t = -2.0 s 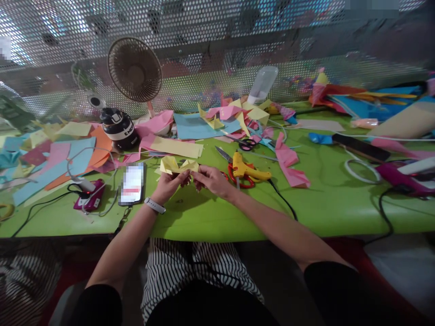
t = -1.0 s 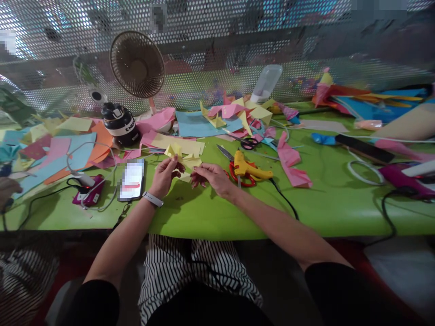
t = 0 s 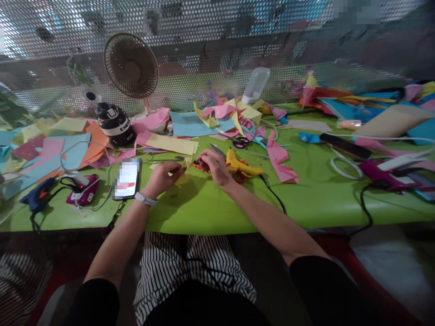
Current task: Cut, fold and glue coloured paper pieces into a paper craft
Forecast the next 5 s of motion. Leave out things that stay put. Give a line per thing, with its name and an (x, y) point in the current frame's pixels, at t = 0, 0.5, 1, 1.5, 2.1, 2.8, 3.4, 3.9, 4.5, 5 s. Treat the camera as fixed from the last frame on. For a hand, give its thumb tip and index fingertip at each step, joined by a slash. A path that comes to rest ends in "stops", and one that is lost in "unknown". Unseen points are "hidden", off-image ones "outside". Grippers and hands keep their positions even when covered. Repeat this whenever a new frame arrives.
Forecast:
folded yellow paper craft piece: (182, 169) (178, 173) (172, 173) (172, 171) stops
pink paper strip: (152, 121) (152, 121) (152, 121) (152, 121) (152, 121) (152, 121) (152, 121) (163, 109) (182, 158) (177, 199)
left hand: (185, 169)/(183, 173) (175, 169)/(176, 170) (161, 169)/(165, 168) (165, 167)/(165, 162) (165, 170)/(168, 168) (170, 177)/(174, 176) (171, 177)/(174, 178) (166, 171)/(169, 166) (190, 198)/(187, 167) (183, 213)/(190, 204)
right hand: (197, 155)/(197, 161) (185, 162)/(191, 172) (182, 170)/(194, 183) (192, 163)/(199, 170) (191, 149)/(192, 152) (163, 113)/(165, 114) (165, 114)/(165, 115) (177, 101)/(176, 98) (215, 192)/(203, 161) (203, 216)/(193, 202)

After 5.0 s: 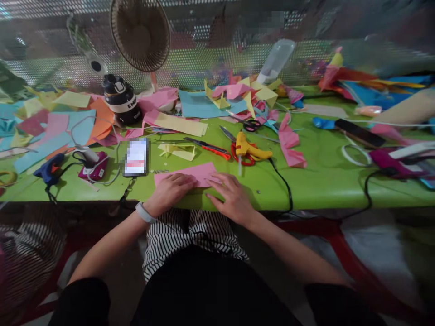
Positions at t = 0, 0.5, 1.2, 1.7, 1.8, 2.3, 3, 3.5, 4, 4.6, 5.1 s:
pink paper strip: (186, 177) (188, 170) (191, 167) (192, 167) (192, 167) (191, 168) (189, 168) (188, 168) (190, 167) stops
left hand: (190, 190)/(198, 183) (186, 180)/(191, 177) (184, 178)/(184, 178) (186, 181)/(184, 177) (184, 178)/(183, 178) (178, 173)/(177, 176) (211, 203)/(202, 170) (209, 204)/(201, 170) (209, 204)/(202, 170) (209, 204)/(204, 172) (203, 201)/(201, 173)
right hand: (210, 193)/(201, 180) (196, 183)/(196, 181) (201, 179)/(202, 181) (201, 175)/(205, 178) (201, 174)/(205, 177) (203, 175)/(208, 177) (204, 175)/(208, 177) (203, 176)/(208, 178) (209, 174)/(212, 177) (216, 172)/(219, 175) (190, 200)/(193, 177)

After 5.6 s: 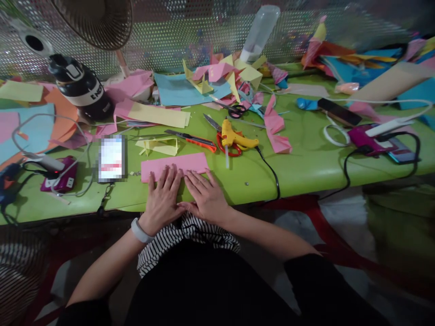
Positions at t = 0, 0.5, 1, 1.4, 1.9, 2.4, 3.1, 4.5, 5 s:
left hand: (190, 201)/(183, 169) (192, 201)/(185, 171) (194, 202)/(183, 172) (192, 204)/(182, 172) (176, 208)/(160, 174) (172, 208)/(158, 177) (167, 209)/(154, 176) (177, 184)/(161, 188) (151, 188)/(132, 199)
right hand: (179, 202)/(182, 178) (185, 201)/(191, 176) (191, 197)/(193, 177) (191, 198)/(193, 177) (199, 195)/(201, 173) (157, 212)/(158, 182) (198, 191)/(202, 174) (200, 176)/(211, 176) (206, 176)/(219, 172)

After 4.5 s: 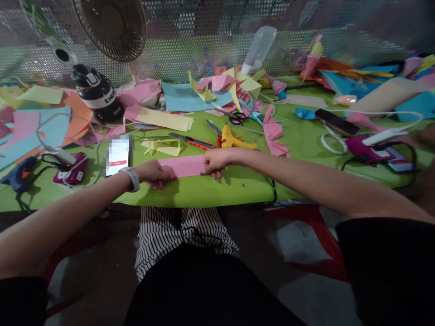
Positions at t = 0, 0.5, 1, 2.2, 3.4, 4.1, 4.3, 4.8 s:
pink paper strip: (182, 167) (176, 167) (171, 164) (168, 166) stops
red and black utility knife: (196, 142) (196, 142) (196, 142) (225, 172) (219, 172) (215, 172) (218, 176) (213, 177)
left hand: (178, 182)/(162, 185) (153, 184)/(135, 194) (157, 174)/(153, 174) (186, 197)/(186, 170) (193, 203)/(192, 169) (194, 204)/(191, 168) stops
right hand: (200, 176)/(211, 177) (206, 177)/(219, 173) (202, 168)/(208, 169) (227, 177)/(223, 167) (222, 177)/(218, 165) (219, 177)/(215, 166) (219, 179)/(215, 168) (216, 182)/(212, 170)

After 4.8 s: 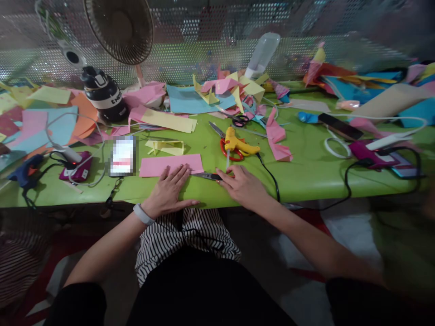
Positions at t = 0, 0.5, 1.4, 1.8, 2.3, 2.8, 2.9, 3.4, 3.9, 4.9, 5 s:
red and black utility knife: (216, 177) (215, 176) (208, 179) (208, 175) (202, 174) (199, 174) (199, 176) (196, 175) stops
left hand: (198, 206)/(195, 169) (194, 200)/(189, 166) (194, 204)/(186, 167) (191, 197)/(183, 163) (188, 200)/(178, 165) (188, 200)/(178, 165) (188, 200)/(178, 164) (180, 200)/(171, 166) unknown
right hand: (219, 183)/(215, 171) (218, 181)/(213, 172) (209, 183)/(206, 173) (211, 180)/(208, 171) (205, 180)/(202, 170) (201, 180)/(198, 171) (201, 180)/(198, 171) (199, 180)/(195, 170) stops

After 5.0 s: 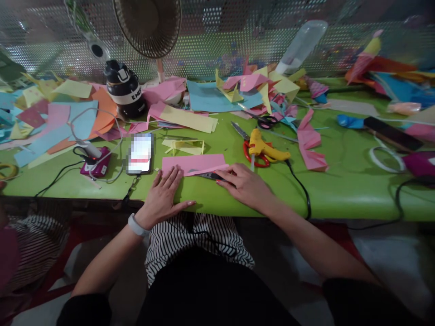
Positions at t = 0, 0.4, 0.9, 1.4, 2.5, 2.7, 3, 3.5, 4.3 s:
red and black utility knife: (215, 177) (211, 180) (207, 179) (203, 179) (199, 180) (197, 183) (210, 190) (215, 135) (178, 106)
left hand: (194, 204)/(186, 168) (194, 206)/(186, 169) (193, 206)/(184, 167) (183, 205)/(176, 170) (183, 206)/(172, 167) (183, 205)/(173, 168) (180, 203)/(173, 171) (179, 203)/(173, 171) (181, 197)/(174, 165)
right hand: (218, 182)/(214, 172) (213, 184)/(207, 175) (210, 184)/(205, 175) (204, 183)/(200, 173) (200, 184)/(196, 175) (201, 187)/(195, 177) (214, 193)/(204, 184) (216, 137)/(213, 135) (172, 115)/(172, 96)

